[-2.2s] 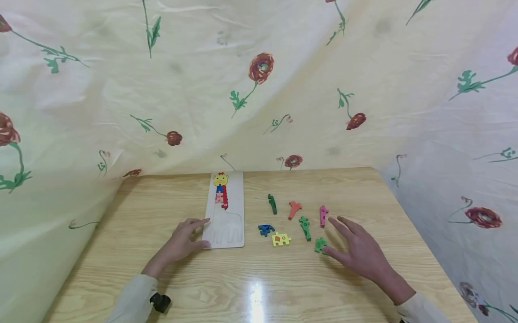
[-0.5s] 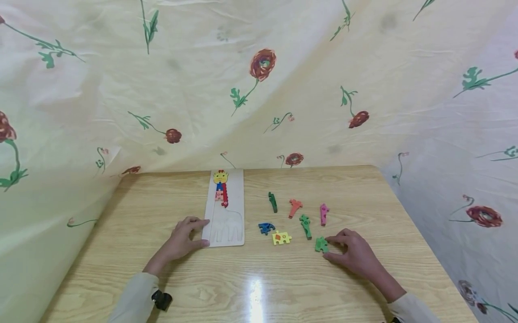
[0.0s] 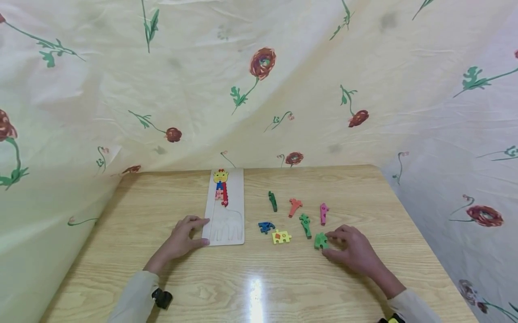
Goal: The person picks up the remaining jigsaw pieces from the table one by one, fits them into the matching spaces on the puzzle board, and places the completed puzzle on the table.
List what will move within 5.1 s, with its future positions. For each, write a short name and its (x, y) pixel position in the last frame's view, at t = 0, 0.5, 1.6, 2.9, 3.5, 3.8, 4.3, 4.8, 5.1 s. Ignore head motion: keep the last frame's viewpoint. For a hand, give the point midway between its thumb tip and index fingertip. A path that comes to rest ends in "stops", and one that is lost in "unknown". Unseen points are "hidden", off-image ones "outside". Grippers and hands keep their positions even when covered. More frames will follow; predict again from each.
small light green jigsaw piece: (321, 240) (310, 229) (271, 205) (234, 197) (221, 199) (220, 201) stops
right hand: (333, 244) (322, 233) (282, 208) (245, 200) (232, 201) (231, 202) stops

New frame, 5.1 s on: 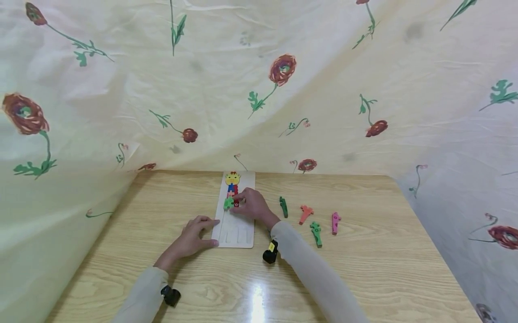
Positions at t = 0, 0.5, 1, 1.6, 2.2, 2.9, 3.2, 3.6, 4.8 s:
right hand: (239, 205) (239, 205) (239, 205) (239, 206) (241, 204) (269, 195) (290, 200) (304, 212) (304, 241)

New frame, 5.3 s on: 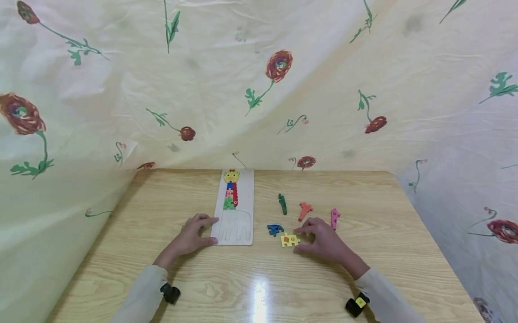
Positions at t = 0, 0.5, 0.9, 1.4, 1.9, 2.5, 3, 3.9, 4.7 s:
yellow jigsaw piece with orange spot: (290, 240) (289, 240) (290, 241) (290, 236) (283, 227) (269, 218) (254, 210) (238, 207) (232, 208)
right hand: (302, 242) (302, 244) (301, 244) (301, 240) (296, 231) (281, 222) (266, 213) (249, 210) (243, 210)

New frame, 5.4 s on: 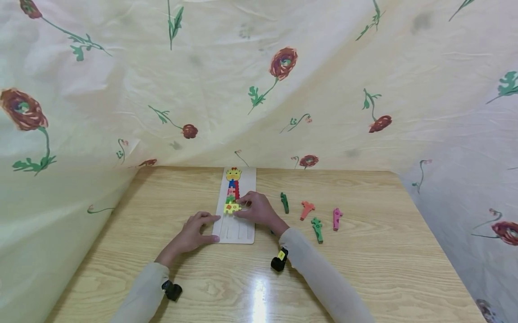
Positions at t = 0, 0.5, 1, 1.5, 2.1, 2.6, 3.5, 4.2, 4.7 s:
right hand: (243, 209) (242, 211) (242, 211) (242, 210) (255, 204) (274, 211) (286, 225) (286, 229) (286, 229)

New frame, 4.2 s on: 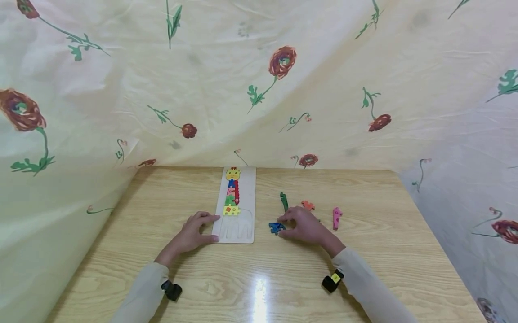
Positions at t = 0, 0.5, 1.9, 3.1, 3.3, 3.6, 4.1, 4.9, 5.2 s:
dark blue jigsaw piece: (276, 228) (276, 228) (276, 218) (256, 210) (253, 209) (249, 210) (245, 210) stops
right hand: (286, 228) (286, 229) (285, 222) (266, 212) (262, 211) (259, 212) (255, 213) stops

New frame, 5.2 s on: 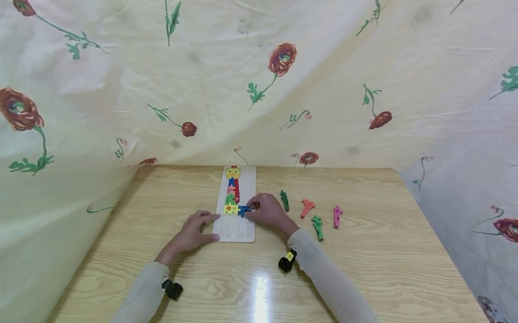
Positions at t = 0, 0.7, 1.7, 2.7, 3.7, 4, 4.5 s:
right hand: (254, 212) (253, 211) (292, 194) (343, 206) (347, 219) stops

